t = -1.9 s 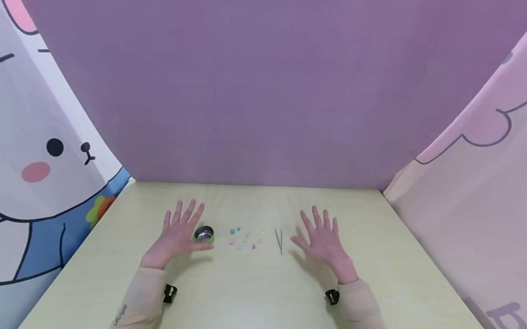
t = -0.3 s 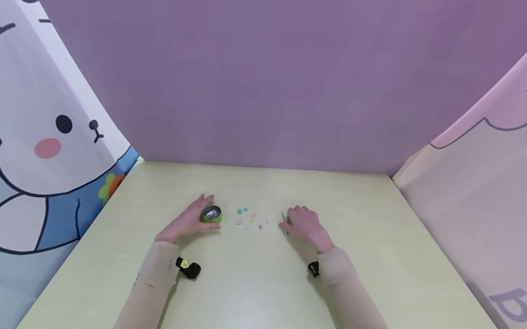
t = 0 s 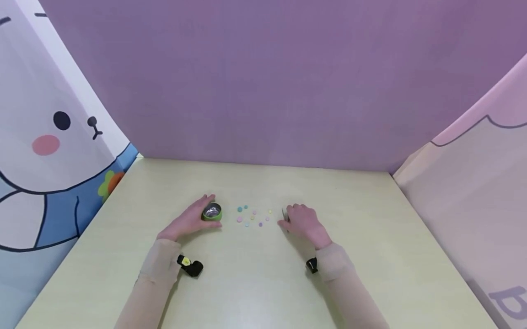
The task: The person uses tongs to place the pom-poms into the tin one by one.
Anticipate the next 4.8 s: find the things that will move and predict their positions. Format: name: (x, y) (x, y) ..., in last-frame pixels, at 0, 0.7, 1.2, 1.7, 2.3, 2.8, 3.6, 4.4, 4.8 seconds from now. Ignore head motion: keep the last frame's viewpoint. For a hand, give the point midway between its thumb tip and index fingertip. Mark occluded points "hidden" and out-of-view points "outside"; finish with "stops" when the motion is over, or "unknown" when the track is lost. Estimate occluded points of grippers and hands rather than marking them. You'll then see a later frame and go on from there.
metal tweezers: (285, 218) (284, 216) (283, 212) (282, 214) (281, 212) (279, 212) stops

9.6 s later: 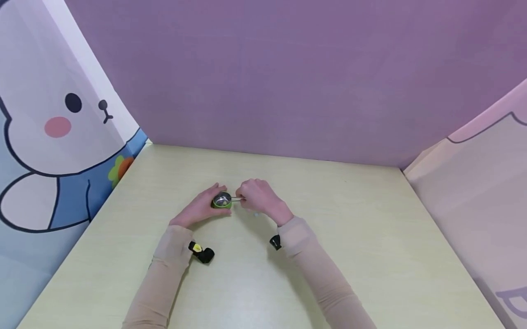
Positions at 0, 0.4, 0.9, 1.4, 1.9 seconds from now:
metal tweezers: (236, 199) (240, 199) (252, 198) (261, 199) (272, 200)
right hand: (243, 202) (250, 202) (259, 202) (266, 203) (277, 206)

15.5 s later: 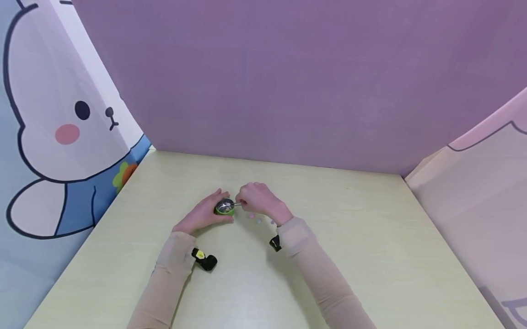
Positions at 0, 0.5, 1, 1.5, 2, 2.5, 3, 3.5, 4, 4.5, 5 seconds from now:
metal tweezers: (236, 204) (237, 205) (240, 205) (245, 205) (258, 209) (268, 211) (272, 213) (272, 214) (272, 215) (271, 213) (268, 210)
right hand: (243, 205) (243, 206) (247, 206) (254, 207) (268, 211) (276, 215) (276, 219) (276, 219) (276, 218) (277, 216) (278, 210)

